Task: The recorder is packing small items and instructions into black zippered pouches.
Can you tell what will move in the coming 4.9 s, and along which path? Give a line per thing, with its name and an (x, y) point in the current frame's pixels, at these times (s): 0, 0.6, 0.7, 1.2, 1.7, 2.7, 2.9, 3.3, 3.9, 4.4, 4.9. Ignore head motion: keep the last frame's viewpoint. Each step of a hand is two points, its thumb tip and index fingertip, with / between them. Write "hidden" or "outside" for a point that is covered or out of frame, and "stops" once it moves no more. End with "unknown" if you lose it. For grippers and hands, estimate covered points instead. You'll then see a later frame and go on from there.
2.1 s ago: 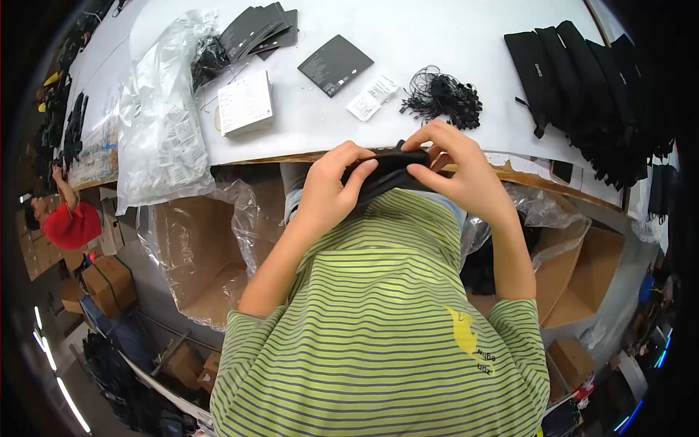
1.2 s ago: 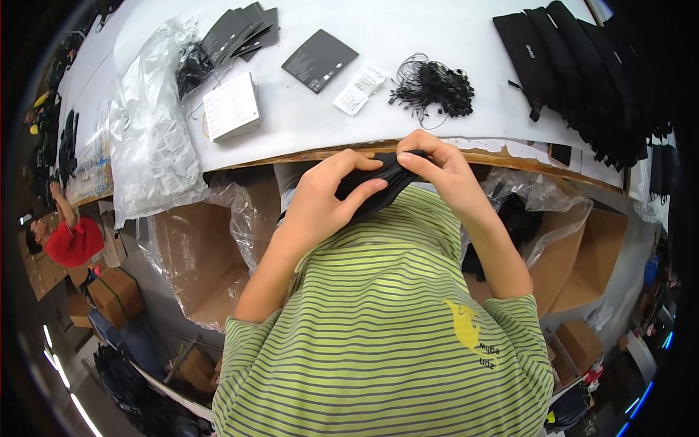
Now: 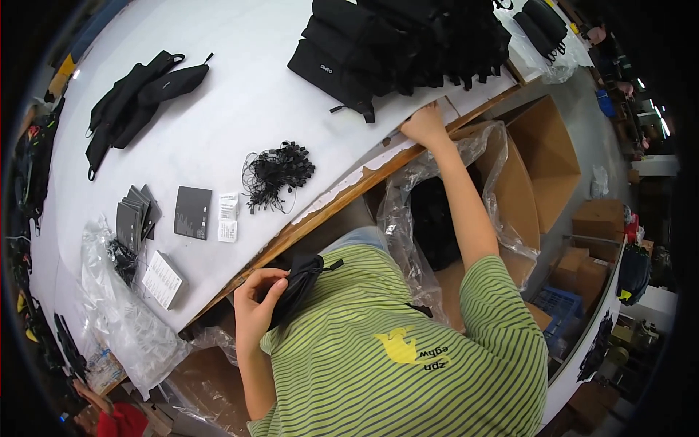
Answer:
black zippered pouch: (295, 286) (293, 287) (293, 287) (292, 286) (291, 285) (293, 283) (293, 282) (294, 287) (292, 315) (287, 331) (290, 335)
thread snips with yellow cord: hidden hidden hidden hidden hidden hidden (397, 136) (400, 134) (358, 199) (321, 276) (318, 281)
left hand: (284, 280)/(283, 274) (284, 281)/(283, 274) (284, 281)/(283, 274) (281, 283)/(280, 276) (283, 282)/(282, 275) (283, 280)/(283, 273) (283, 280)/(282, 273) (285, 281)/(285, 276) (294, 297)/(297, 300) (288, 303)/(293, 305) (292, 305)/(298, 307)
right hand: (396, 114)/(401, 94) (357, 145)/(364, 140) (357, 145)/(363, 138) (358, 163)/(363, 159) (389, 133)/(399, 129) (391, 122)/(397, 114) (395, 143)/(403, 138) (388, 136)/(402, 126) (373, 204)/(360, 193) (330, 285)/(323, 262) (331, 289)/(316, 268)

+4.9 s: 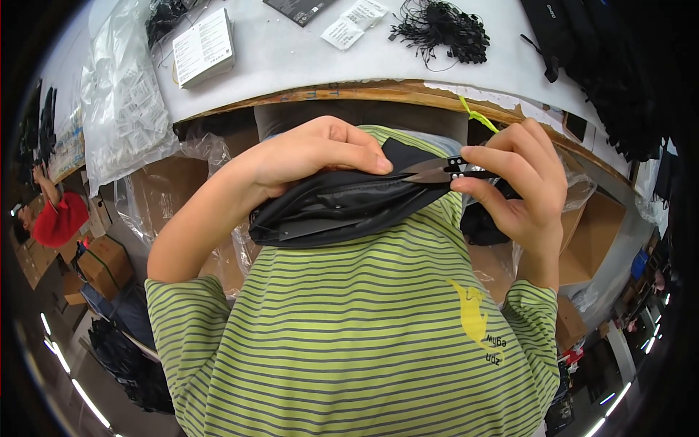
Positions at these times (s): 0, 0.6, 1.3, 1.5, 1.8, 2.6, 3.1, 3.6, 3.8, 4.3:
thread snips with yellow cord: (454, 169) (454, 160) (469, 175) (458, 181) (458, 178) (456, 180) (456, 178) stops
left hand: (383, 168)/(384, 175) (393, 164)/(388, 170) (387, 186)/(383, 188) (386, 180)/(379, 183) (386, 179)/(385, 181) (381, 183)/(385, 181) (380, 182)/(384, 182) (387, 174)/(389, 180) (386, 175)/(389, 180) (383, 179)/(384, 181)
right hand: (456, 189)/(473, 155) (418, 176)/(431, 172) (460, 185)/(482, 156) (453, 199)/(474, 170) (455, 195)/(478, 167) (455, 195)/(476, 168) (455, 196)/(476, 167) (456, 191)/(476, 160) stops

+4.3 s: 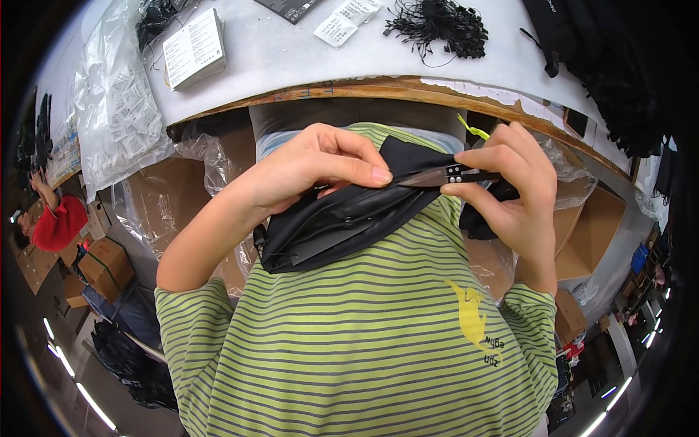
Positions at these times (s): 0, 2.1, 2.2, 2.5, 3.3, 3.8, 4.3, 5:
black zippered pouch: (349, 213) (346, 213) (346, 210) (351, 207) (366, 194) (369, 189) stops
thread snips with yellow cord: (453, 175) (443, 162) (445, 162) (451, 157) (444, 148) (437, 143) (432, 139) (438, 122)
left hand: (378, 180)/(380, 182) (380, 170)/(383, 171) (379, 170)/(382, 169) (356, 179)/(357, 162) (356, 175)/(364, 159) (368, 182)/(365, 156) (388, 174)/(394, 148) (381, 162)/(393, 149)
right hand: (450, 191)/(472, 162) (427, 176)/(434, 161) (425, 175)/(434, 161) (413, 166)/(423, 164) (402, 162)/(394, 162) (400, 156)/(390, 154) (402, 150)/(391, 155) (411, 129)/(397, 142)

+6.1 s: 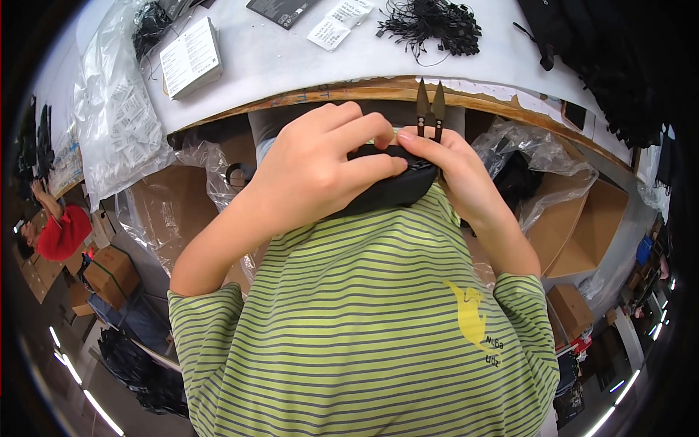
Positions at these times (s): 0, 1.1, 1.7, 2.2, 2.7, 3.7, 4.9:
black zippered pouch: (369, 188) (343, 160) (347, 172) (346, 174) (357, 165) (369, 123) (333, 89)
thread snips with yellow cord: (430, 120) (416, 144) (422, 145) (431, 120) (465, 70) (517, 52) (517, 52)
left hand: (377, 170)/(392, 158) (257, 166)/(262, 164) (348, 200)/(344, 170) (360, 226)/(367, 210) (365, 216)/(371, 198) (334, 167)/(349, 148) (314, 84)/(326, 66)
right hand: (404, 130)/(386, 142) (399, 155)/(405, 144) (396, 162)/(405, 161) (407, 152)/(409, 150) (457, 99)/(455, 94) (436, 129)/(425, 106) (390, 116)/(391, 80)

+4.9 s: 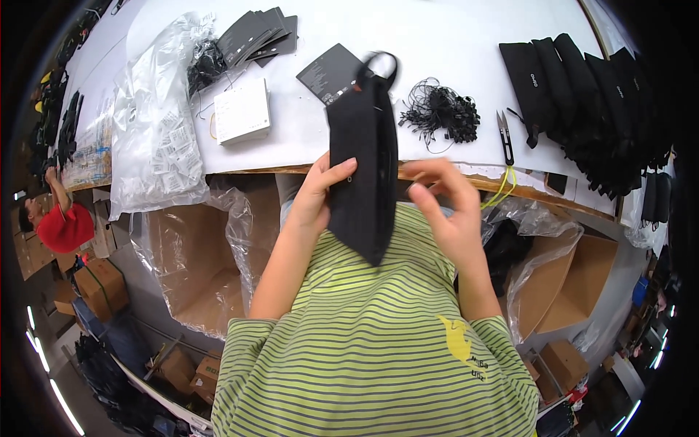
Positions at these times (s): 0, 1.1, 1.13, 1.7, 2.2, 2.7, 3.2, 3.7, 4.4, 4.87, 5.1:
black zippered pouch: (362, 166) (351, 149) (349, 149) (357, 157) (378, 177) (344, 146) (348, 149) (347, 147) (342, 150) (331, 142) (339, 146)
left hand: (349, 161)/(357, 144) (353, 169)/(362, 151) (353, 166)/(363, 152) (361, 172)/(363, 151) (379, 180)/(380, 166) (339, 144)/(351, 136) (347, 147)/(352, 136) (349, 153)/(356, 141) (341, 157)/(355, 146) (322, 143)/(343, 139) (341, 163)/(347, 144)
right hand: (406, 194)/(409, 166) (390, 199)/(402, 194) (388, 202)/(399, 196) (408, 192)/(417, 160) (429, 150)/(430, 144) (384, 232)/(384, 222) (395, 217)/(398, 211) (388, 214)/(390, 208) (382, 217)/(384, 209) (375, 213)/(377, 206) (374, 225)/(375, 217)

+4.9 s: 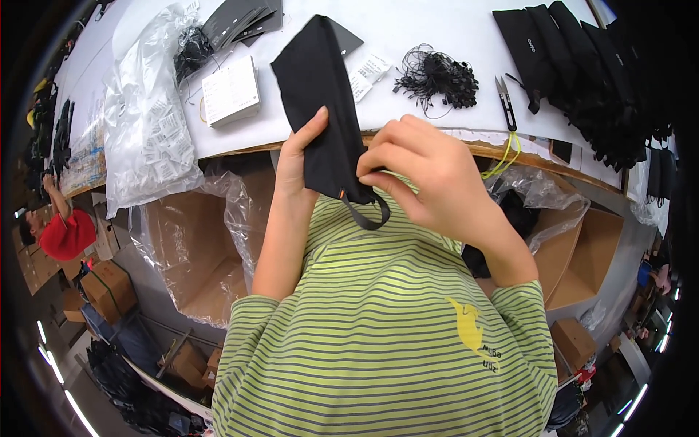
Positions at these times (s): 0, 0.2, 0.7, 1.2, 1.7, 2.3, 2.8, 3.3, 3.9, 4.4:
black zippered pouch: (323, 109) (332, 114) (353, 126) (339, 123) (336, 123) (335, 120) (337, 110) (379, 141) hidden (621, 66)
left hand: (315, 113)/(336, 108) (335, 131)/(342, 113) (356, 152)/(356, 123) (331, 133)/(348, 118) (331, 132)/(346, 116) (328, 129)/(346, 116) (324, 117)/(345, 112) (322, 141)/(296, 94) (278, 113)/(311, 101) (210, 96)/(184, 85)
right hand: (374, 180)/(375, 171) (374, 195)/(375, 185) (390, 185)/(388, 176) (376, 190)/(377, 183) (374, 195)/(376, 187) (371, 198)/(373, 190) (377, 188)/(357, 164) (425, 174)/(421, 123) unknown

